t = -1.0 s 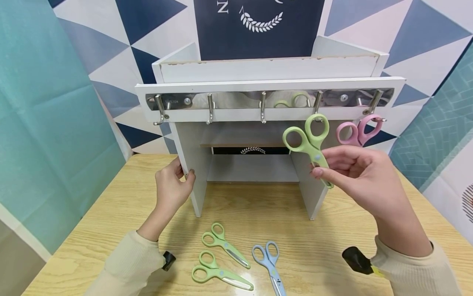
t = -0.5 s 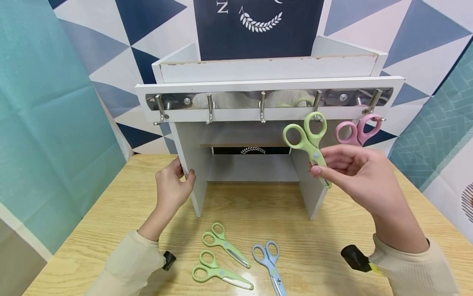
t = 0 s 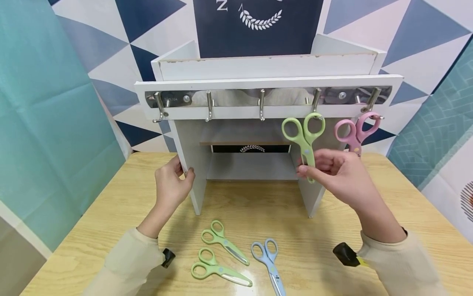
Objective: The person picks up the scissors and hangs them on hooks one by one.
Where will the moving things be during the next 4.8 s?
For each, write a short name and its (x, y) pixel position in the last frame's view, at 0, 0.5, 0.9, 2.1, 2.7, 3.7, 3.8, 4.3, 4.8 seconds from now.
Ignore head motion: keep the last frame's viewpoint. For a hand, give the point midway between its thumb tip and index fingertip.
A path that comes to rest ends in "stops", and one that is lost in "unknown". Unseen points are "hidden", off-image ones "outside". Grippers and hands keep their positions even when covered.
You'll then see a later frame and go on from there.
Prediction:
blue scissors: (270, 265) (270, 265) (270, 265) (271, 263) (276, 239) stops
right hand: (308, 169) (293, 196) (283, 226) (290, 265) (292, 240) (292, 241) stops

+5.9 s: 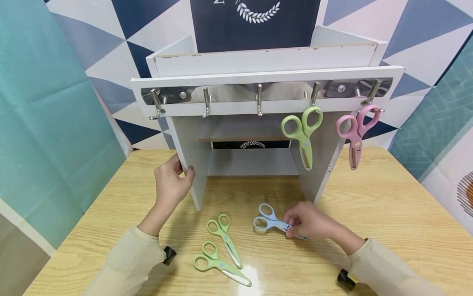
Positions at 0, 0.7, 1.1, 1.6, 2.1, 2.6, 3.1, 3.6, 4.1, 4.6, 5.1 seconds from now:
blue scissors: (276, 224) (276, 219) (274, 215) (273, 209) (267, 210) (266, 209) (262, 205) (261, 193) (270, 181) (272, 168) (270, 155)
right hand: (293, 233) (291, 230) (289, 227) (287, 220) (283, 222) (282, 220) (278, 216) (276, 206) (284, 194) (286, 180) (284, 170)

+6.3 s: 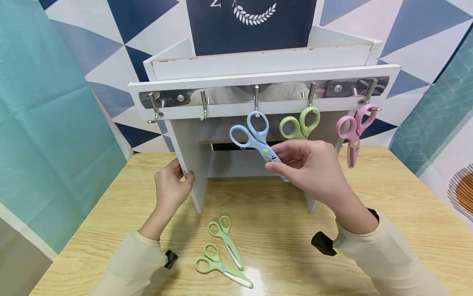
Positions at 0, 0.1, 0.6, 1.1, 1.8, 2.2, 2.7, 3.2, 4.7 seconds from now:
green scissors: (221, 267) (221, 267) (221, 267) (221, 267) (221, 267) (221, 267) (221, 267) (223, 269) (236, 264)
green scissors: (225, 238) (225, 238) (225, 238) (225, 238) (225, 238) (225, 238) (225, 238) (238, 230) (247, 223)
right hand: (275, 162) (274, 164) (269, 189) (255, 220) (242, 252) (237, 264) (237, 267) (249, 250) (254, 259)

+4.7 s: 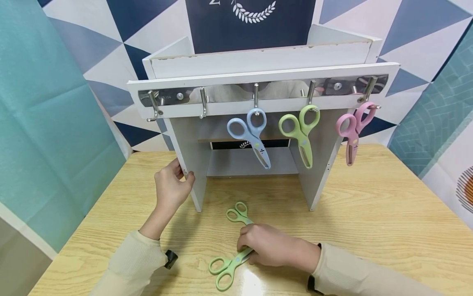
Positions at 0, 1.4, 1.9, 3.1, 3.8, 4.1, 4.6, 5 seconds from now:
green scissors: (236, 262) (237, 263) (236, 253) (228, 196) (223, 175) (221, 169) (215, 158) (214, 147)
right hand: (254, 257) (251, 262) (251, 255) (244, 203) (240, 184) (238, 178) (230, 168) (228, 159)

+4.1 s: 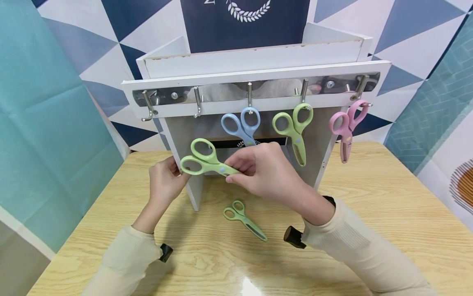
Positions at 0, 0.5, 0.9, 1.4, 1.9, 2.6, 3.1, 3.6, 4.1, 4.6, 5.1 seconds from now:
green scissors: (217, 168) (210, 157) (210, 146) (208, 147) (208, 145) (206, 146) (203, 142) stops
right hand: (233, 177) (225, 166) (223, 158) (221, 158) (220, 156) (220, 167) (233, 197) (249, 216) (257, 230) stops

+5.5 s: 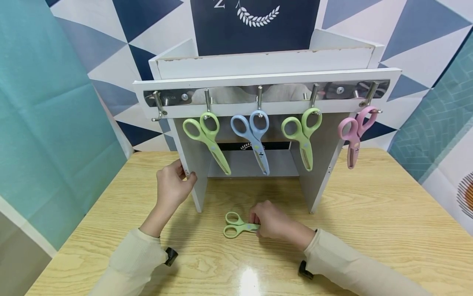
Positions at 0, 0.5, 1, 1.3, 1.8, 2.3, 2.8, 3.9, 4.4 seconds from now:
green scissors: (246, 227) (247, 226) (247, 224) (247, 222) (245, 216) (243, 211) (241, 209) (224, 192) (214, 184)
right hand: (265, 232) (266, 230) (264, 229) (264, 227) (262, 222) (259, 219) (258, 215) (240, 198) (230, 191)

